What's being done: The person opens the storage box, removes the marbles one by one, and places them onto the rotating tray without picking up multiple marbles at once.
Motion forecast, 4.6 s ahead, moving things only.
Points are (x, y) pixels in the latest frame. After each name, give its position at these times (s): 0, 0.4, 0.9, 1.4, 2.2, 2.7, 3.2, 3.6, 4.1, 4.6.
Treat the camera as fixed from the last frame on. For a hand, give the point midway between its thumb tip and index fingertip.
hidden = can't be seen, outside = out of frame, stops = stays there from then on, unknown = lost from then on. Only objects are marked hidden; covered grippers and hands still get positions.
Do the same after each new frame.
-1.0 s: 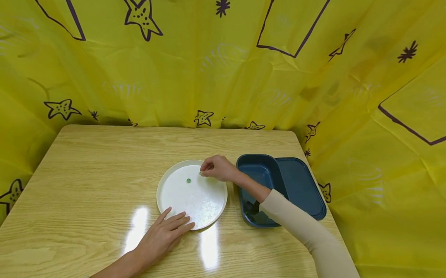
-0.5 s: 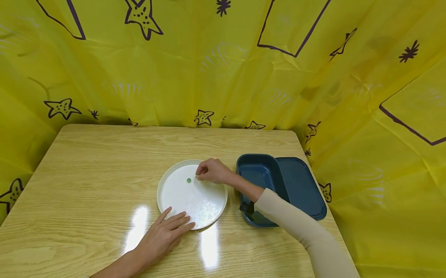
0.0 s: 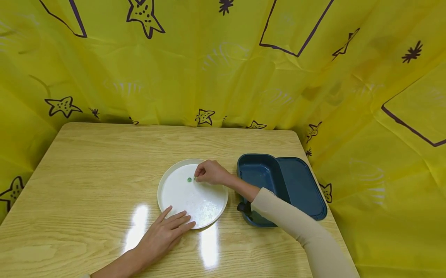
right hand: (199, 180) (198, 182) (198, 184) (202, 176) (232, 158) (247, 163) (248, 170) (246, 172) stops

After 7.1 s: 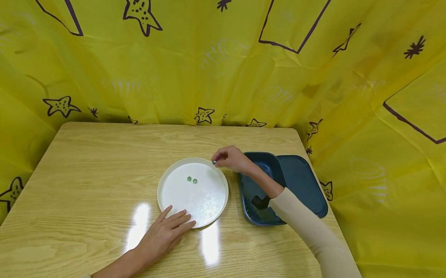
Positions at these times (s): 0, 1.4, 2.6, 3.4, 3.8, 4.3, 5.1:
blue glass marble: (214, 162) (195, 172) stops
right hand: (217, 163) (199, 174) (197, 175) (214, 159) (237, 159) (248, 168) (247, 175)

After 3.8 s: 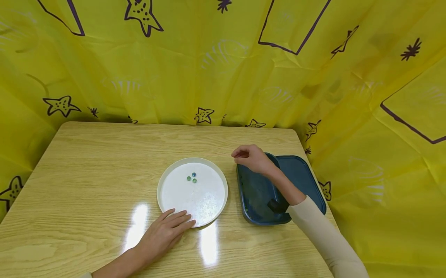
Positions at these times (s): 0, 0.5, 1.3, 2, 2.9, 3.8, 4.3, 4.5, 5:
green glass marble: hidden hidden hidden hidden (243, 173) (235, 159) (218, 161) (212, 164) (203, 170)
right hand: (236, 159) (247, 168) (246, 175) (245, 175) (246, 173) (239, 160) (222, 162) (215, 165) (206, 171)

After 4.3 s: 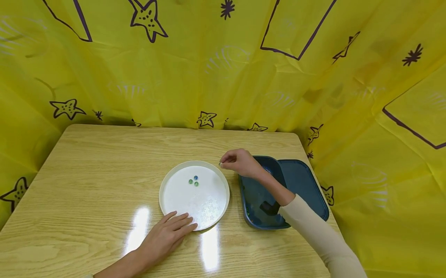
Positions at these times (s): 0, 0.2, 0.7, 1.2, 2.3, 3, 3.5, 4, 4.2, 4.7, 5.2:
green glass marble: (220, 164) (214, 167) (205, 172) (200, 179) (200, 187) stops
right hand: (224, 165) (217, 168) (208, 174) (204, 180) (205, 189) (205, 191) (206, 185) (218, 175) (227, 172) (247, 172) (250, 183)

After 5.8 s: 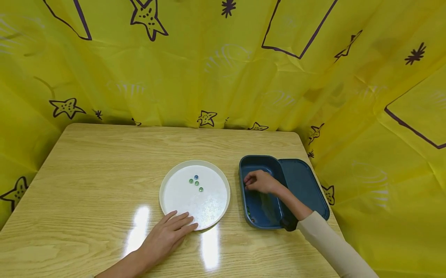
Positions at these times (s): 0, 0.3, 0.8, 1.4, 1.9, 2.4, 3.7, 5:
orange glass marble: hidden hidden hidden (245, 184) (246, 178) (246, 171) (214, 169) (196, 186)
right hand: (249, 186) (248, 187) (249, 187) (249, 186) (249, 179) (249, 173) (217, 171) (200, 189)

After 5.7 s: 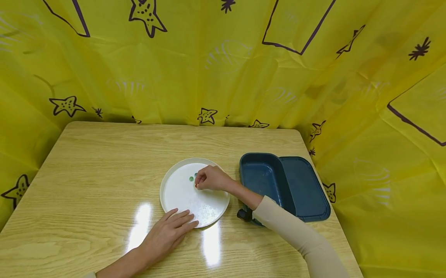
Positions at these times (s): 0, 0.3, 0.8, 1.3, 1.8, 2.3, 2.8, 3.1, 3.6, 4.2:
right hand: (201, 187) (201, 188) (201, 187) (201, 188) (201, 189) (201, 185) (212, 175) (226, 171) (248, 174) (251, 188)

